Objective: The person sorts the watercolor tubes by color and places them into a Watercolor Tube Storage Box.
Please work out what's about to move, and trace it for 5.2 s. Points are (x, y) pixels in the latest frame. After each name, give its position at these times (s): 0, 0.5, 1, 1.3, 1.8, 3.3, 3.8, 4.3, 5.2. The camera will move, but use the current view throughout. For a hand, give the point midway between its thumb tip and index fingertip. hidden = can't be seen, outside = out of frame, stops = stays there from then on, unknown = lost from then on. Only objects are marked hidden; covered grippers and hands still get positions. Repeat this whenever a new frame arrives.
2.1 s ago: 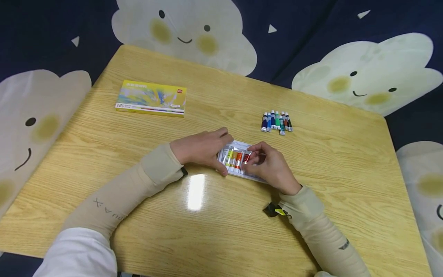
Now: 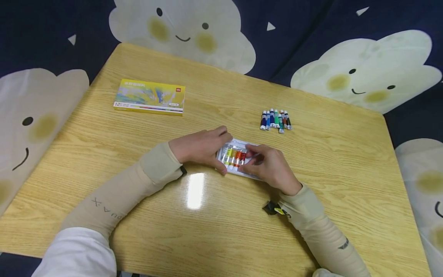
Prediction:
purple watercolor tube: (263, 121) (263, 121) (263, 121) (263, 121) (263, 121) (263, 121) (263, 121) (261, 123) (253, 119)
right hand: (245, 157) (248, 153) (250, 151) (250, 151) (254, 147) (271, 117) (266, 118) (265, 120) (257, 119)

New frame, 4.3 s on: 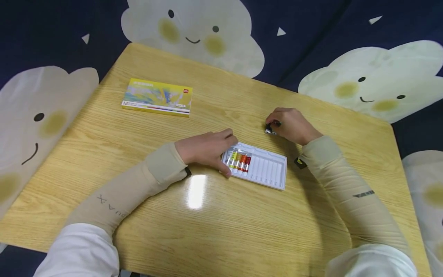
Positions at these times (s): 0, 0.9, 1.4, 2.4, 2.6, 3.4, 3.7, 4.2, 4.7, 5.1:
purple watercolor tube: (268, 127) (260, 123) (259, 118) (263, 125) (261, 130) (260, 142) (261, 147) (261, 153) (257, 159) (255, 161)
right hand: (271, 124) (264, 123) (261, 119) (263, 123) (261, 126) (261, 139) (263, 143) (263, 150) (259, 155) (258, 158)

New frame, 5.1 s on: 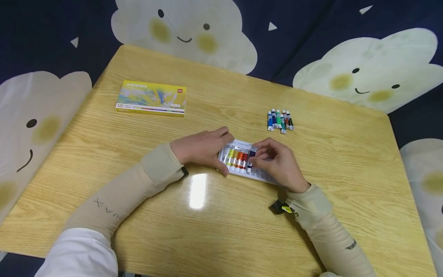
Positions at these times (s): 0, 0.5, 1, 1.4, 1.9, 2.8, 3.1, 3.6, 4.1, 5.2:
right hand: (254, 155) (255, 157) (253, 157) (252, 158) (252, 158) (257, 154) (257, 154) (263, 149) (272, 138) (282, 118)

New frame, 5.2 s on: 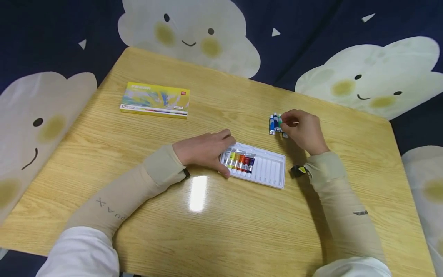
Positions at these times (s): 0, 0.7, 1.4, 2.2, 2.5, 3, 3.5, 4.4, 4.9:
bright blue watercolor tube: (272, 125) (272, 125) (265, 125) (264, 118) (265, 115) (267, 119) (267, 129) (266, 146) (262, 156)
right hand: (284, 122) (277, 121) (268, 123) (265, 120) (267, 115) (266, 117) (268, 127) (267, 144) (263, 153)

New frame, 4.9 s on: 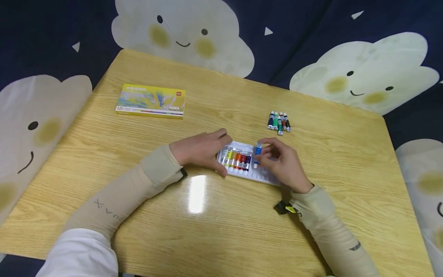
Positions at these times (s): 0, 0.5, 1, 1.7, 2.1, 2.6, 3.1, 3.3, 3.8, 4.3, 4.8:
bright blue watercolor tube: (258, 154) (256, 158) (255, 159) stops
right hand: (259, 151) (257, 156) (255, 158) (254, 160) (254, 160) (254, 159) (253, 157) (252, 157) (253, 157) (253, 158) (256, 154)

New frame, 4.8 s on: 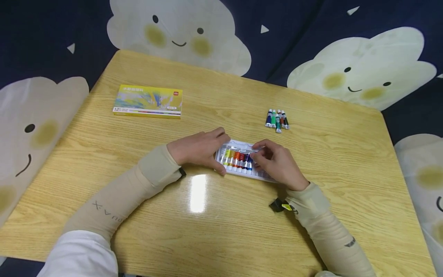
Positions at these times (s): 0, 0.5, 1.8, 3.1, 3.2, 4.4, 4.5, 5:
dark navy watercolor tube: (269, 119) (269, 119) (269, 119) (267, 120) (267, 120) (258, 121) (257, 120) (258, 116)
right hand: (254, 153) (260, 149) (275, 126) (267, 122) (266, 122) (260, 121) (260, 121) (258, 118)

